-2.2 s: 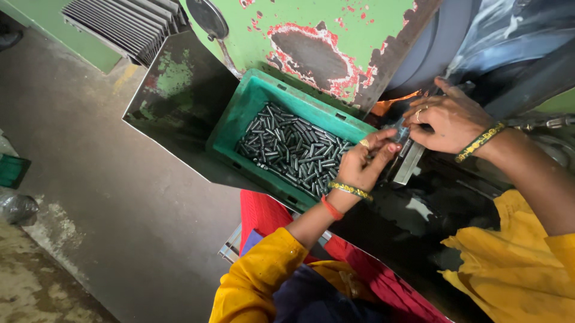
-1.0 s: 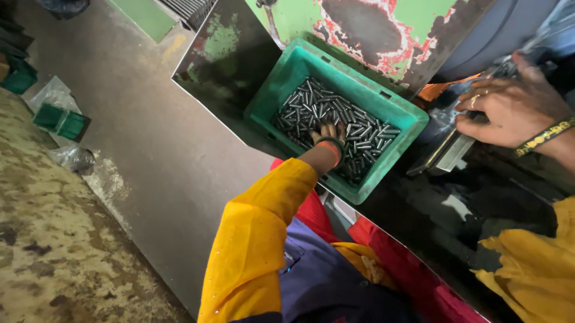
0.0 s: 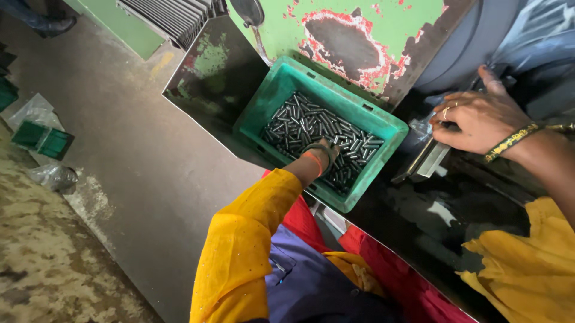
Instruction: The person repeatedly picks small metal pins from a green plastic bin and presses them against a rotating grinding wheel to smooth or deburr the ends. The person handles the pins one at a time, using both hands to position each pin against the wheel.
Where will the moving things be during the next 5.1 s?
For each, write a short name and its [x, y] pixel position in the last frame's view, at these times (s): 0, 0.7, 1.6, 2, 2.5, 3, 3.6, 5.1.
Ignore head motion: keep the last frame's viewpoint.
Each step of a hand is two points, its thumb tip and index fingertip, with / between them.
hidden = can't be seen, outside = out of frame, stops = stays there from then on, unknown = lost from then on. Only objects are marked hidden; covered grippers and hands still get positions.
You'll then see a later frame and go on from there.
handful of small metal pins: hidden [333, 134] [318, 137] [328, 139] [336, 143] [401, 142] [390, 144] [385, 134]
left hand: [329, 157]/[335, 146] [336, 114]/[344, 121] [317, 112]/[320, 117] [322, 125]/[330, 119] [338, 125]/[346, 130] [424, 148]/[419, 142] [390, 128]/[405, 124] [386, 134]/[398, 116]

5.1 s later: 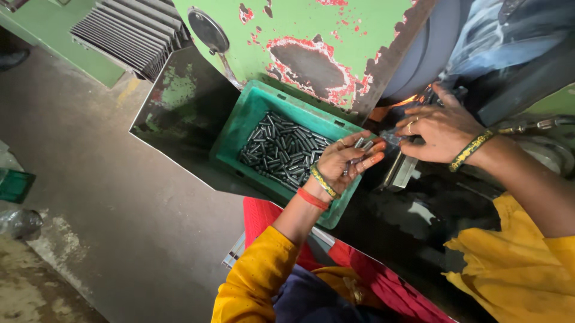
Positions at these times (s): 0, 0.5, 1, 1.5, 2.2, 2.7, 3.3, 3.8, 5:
handful of small metal pins: [361, 149] [384, 152] [386, 156] [389, 155] [390, 151] [396, 155] [388, 137] [343, 165] [350, 161]
left hand: [362, 150]/[371, 131] [386, 159]/[389, 149] [392, 167]/[392, 155] [399, 165]/[400, 146] [396, 154]/[399, 140] [394, 163]/[393, 151] [379, 140]/[388, 132] [341, 149]/[348, 147] [348, 150]/[352, 147]
right hand: [404, 148]/[403, 134] [406, 144]/[403, 137] [407, 143]/[398, 134] [411, 146]/[402, 135] [409, 153]/[401, 137] [415, 144]/[406, 134] [410, 152]/[401, 137] [413, 142]/[407, 135] [409, 145]/[403, 138]

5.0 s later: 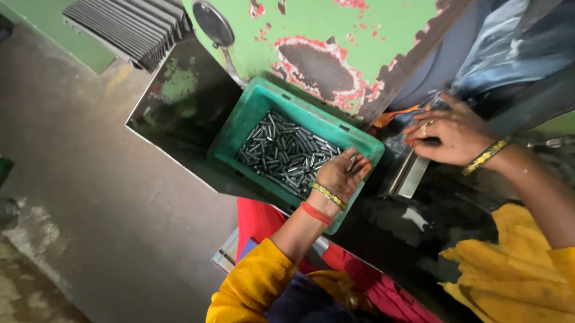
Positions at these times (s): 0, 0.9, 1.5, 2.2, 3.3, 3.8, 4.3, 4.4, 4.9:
handful of small metal pins: hidden hidden hidden hidden [342, 165] [394, 155] [377, 151] [363, 150] [337, 146]
left hand: [351, 152]/[355, 149] [393, 139]/[399, 125] [315, 179]/[315, 156] [316, 171]/[321, 155] [344, 162]/[351, 156] [413, 161]/[411, 152] [377, 148]/[383, 129] [364, 149]/[372, 131] [336, 146]/[344, 135]

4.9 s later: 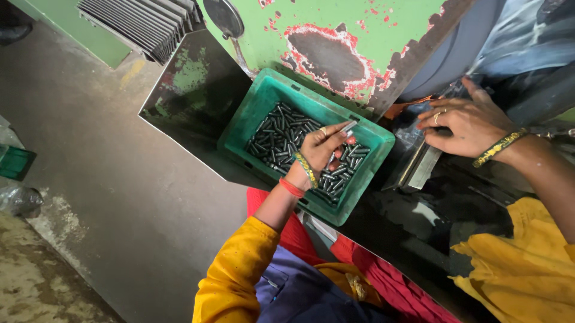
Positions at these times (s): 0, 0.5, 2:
handful of small metal pins: [344, 136] [407, 157] [406, 154]
left hand: [343, 136]/[351, 125] [425, 151]/[409, 156] [409, 154]/[409, 145]

